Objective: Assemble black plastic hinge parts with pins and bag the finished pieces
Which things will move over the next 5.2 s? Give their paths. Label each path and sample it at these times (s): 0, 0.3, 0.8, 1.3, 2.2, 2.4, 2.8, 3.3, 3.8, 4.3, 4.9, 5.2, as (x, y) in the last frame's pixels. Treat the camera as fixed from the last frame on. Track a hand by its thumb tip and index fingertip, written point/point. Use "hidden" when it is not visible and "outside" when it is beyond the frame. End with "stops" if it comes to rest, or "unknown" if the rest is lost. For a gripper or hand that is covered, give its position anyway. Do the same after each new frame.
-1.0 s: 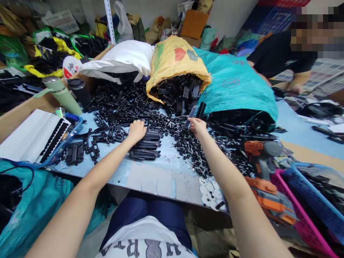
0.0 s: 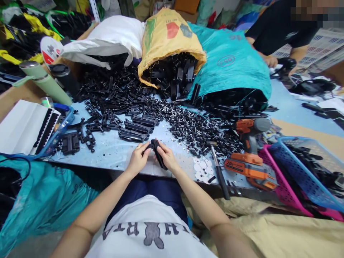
wide black plastic hinge bar: (159, 154) (161, 153) (158, 150) (154, 157) (155, 158) (162, 161) (156, 165) (142, 154) (141, 155) (143, 154) (160, 156) (157, 155)
short black plastic hinge link: (147, 148) (152, 146) (154, 143) (143, 161) (146, 168) (150, 171) hidden hidden hidden hidden (151, 163) (150, 162)
slim black plastic hinge arm: hidden hidden hidden hidden hidden (195, 126) (188, 156) (165, 166) (162, 160) (164, 159) (178, 163) (178, 163)
left hand: (149, 150)/(151, 143) (150, 150)/(152, 141) (151, 145)/(156, 138) (142, 152)/(139, 146) (149, 158)/(154, 154) (155, 155)/(158, 144) (167, 161)/(170, 154) (156, 157)/(159, 153) (160, 166)/(157, 151) (164, 162)/(162, 150) (157, 138)/(159, 134) (143, 150)/(145, 145)
right hand: (158, 148)/(154, 139) (160, 151)/(157, 137) (155, 153)/(157, 138) (177, 123)/(176, 118) (208, 107)/(207, 108) (199, 135)/(196, 136) (183, 159)/(174, 150) (169, 171)/(172, 166) (163, 164)/(167, 161) (167, 163)/(171, 159) (180, 141)/(178, 140) (182, 141)/(179, 137)

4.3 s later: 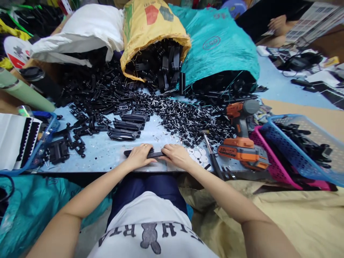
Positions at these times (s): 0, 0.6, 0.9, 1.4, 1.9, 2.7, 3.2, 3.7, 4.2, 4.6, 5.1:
wide black plastic hinge bar: (133, 153) (152, 152) (149, 151) (149, 151) (149, 151) (142, 154) (142, 155) (146, 149) (145, 152) (148, 153) (142, 166)
slim black plastic hinge arm: (156, 154) (170, 157) (170, 157) (170, 157) (170, 157) (175, 156) (178, 156) (176, 156) (176, 156) (167, 156) (157, 170)
left hand: (157, 157)/(154, 146) (147, 134)/(148, 129) (134, 148)/(135, 143) (134, 149)/(135, 144) (135, 153)/(139, 149) (145, 159)/(143, 164) (143, 159)/(142, 164) (156, 152)/(159, 144) (154, 157)/(157, 149) (152, 148)/(149, 150) (143, 157)/(137, 162)
right hand: (160, 158)/(164, 153) (172, 134)/(170, 133) (173, 133)/(171, 130) (167, 146)/(166, 144) (165, 149)/(162, 150) (144, 155)/(135, 149) (145, 157)/(139, 150) (144, 163)/(146, 159) (155, 162)/(161, 153) (165, 161)/(174, 154) (161, 177)/(171, 164)

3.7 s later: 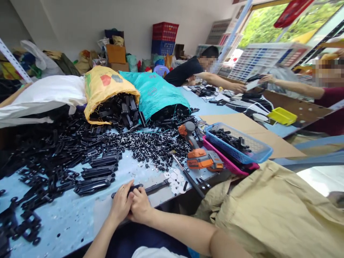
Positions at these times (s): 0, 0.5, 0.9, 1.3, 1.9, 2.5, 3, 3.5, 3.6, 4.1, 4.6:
wide black plastic hinge bar: (124, 192) (123, 196) (126, 196) (120, 217) (119, 208) (140, 255) (105, 191) (100, 193) stops
slim black plastic hinge arm: (154, 188) (153, 188) (145, 192) (137, 213) (139, 193) hidden hidden hidden hidden hidden hidden
wide black plastic hinge bar: hidden hidden hidden hidden hidden hidden hidden (121, 128) (124, 131) (137, 172) (138, 189)
short black plastic hinge link: hidden hidden hidden hidden hidden hidden hidden hidden hidden (73, 161) (115, 200)
left hand: (133, 191)/(135, 181) (133, 198)/(135, 186) (129, 189)/(127, 191) (119, 204)/(115, 213) (117, 196)/(114, 209) outside/(136, 238) (113, 196)/(114, 185) (77, 159)/(79, 157) (76, 159)/(77, 159) (72, 163)/(74, 160) (112, 204)/(114, 198)
right hand: (124, 211)/(127, 204) (135, 204)/(140, 190) (145, 198)/(153, 186) (142, 221)/(150, 199) (128, 221)/(129, 197) (128, 231)/(122, 229) (123, 133)/(124, 130) (123, 131)/(126, 133) (127, 134)/(129, 135) (134, 178)/(134, 170) (136, 198)/(132, 187)

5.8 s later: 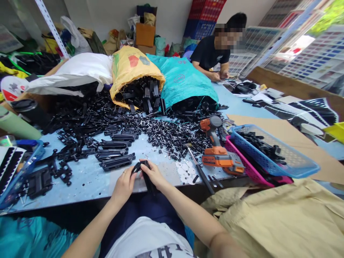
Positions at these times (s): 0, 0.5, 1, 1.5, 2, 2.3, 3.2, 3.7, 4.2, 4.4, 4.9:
wide black plastic hinge bar: (148, 177) (151, 173) (148, 170) (142, 173) (147, 174) (141, 172) (131, 173) (129, 176) (126, 176) stops
short black plastic hinge link: (137, 168) (139, 166) (139, 163) (132, 181) (138, 187) (135, 187) (134, 189) hidden hidden hidden hidden
slim black plastic hinge arm: hidden hidden hidden hidden hidden (180, 114) (160, 178) (154, 177) stops
left hand: (135, 174)/(137, 168) (138, 170)/(140, 161) (137, 167)/(138, 157) (133, 176)/(130, 163) (137, 174)/(146, 168) (131, 174)/(139, 167) (149, 168)/(150, 161) (152, 186)/(149, 168) (149, 180)/(145, 165) (150, 181)/(146, 169) (150, 180)/(147, 172)
right hand: (141, 165)/(141, 162) (143, 166)/(139, 157) (143, 166)/(139, 154) (153, 143)/(152, 137) unknown

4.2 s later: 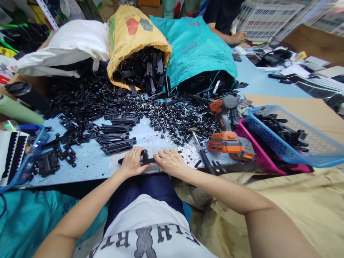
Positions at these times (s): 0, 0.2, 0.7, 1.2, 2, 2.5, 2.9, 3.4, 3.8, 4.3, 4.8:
wide black plastic hinge bar: (127, 160) (128, 159) (128, 162) (144, 156) (141, 156) (141, 156) (142, 156) (143, 156) (142, 159) (136, 205) (143, 179)
slim black plastic hinge arm: (152, 161) (152, 160) (153, 162) (159, 160) (159, 160) (159, 160) (159, 160) (162, 158) (159, 159) (144, 205) hidden
left hand: (150, 165)/(145, 150) (151, 166)/(147, 153) (151, 164)/(147, 157) (151, 132)/(155, 128) (124, 155)/(126, 155) (124, 153)/(125, 154) (129, 155)/(129, 155) (151, 167)/(147, 153) (153, 165)/(150, 153) (114, 204)/(129, 203) (132, 200)/(130, 163)
right hand: (155, 162)/(157, 158) (155, 164)/(157, 159) (158, 159)/(158, 157) (160, 159)/(161, 153) (163, 141)/(161, 139) (156, 150)/(156, 149) (153, 156)/(152, 158) (157, 164)/(153, 154) (159, 164)/(155, 155) (149, 201)/(152, 200) (135, 155)/(134, 145)

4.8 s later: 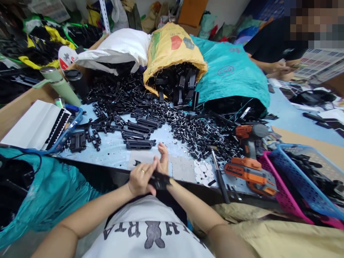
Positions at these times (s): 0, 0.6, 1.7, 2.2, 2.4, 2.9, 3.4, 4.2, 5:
wide black plastic hinge bar: (159, 181) (136, 154) (135, 154) (134, 156) (134, 156) (134, 156) (134, 156) (134, 156) hidden
orange and grey cordless drill: (250, 148) (250, 148) (251, 148) (254, 149) (248, 135) (159, 104) (154, 109) (146, 117) (142, 130)
left hand: (154, 196)/(155, 162) (156, 149)/(147, 135) (148, 160)/(145, 144) (158, 142)/(151, 130) (162, 138)/(153, 126) (163, 140)/(156, 127) (164, 141)/(156, 127) (159, 152)/(153, 137) (158, 151)/(151, 137)
right hand: (159, 156)/(159, 147) (248, 142)/(262, 144) (234, 139)/(239, 142) (234, 143)/(242, 143) (227, 130)/(232, 129) (148, 112)/(151, 109) unknown

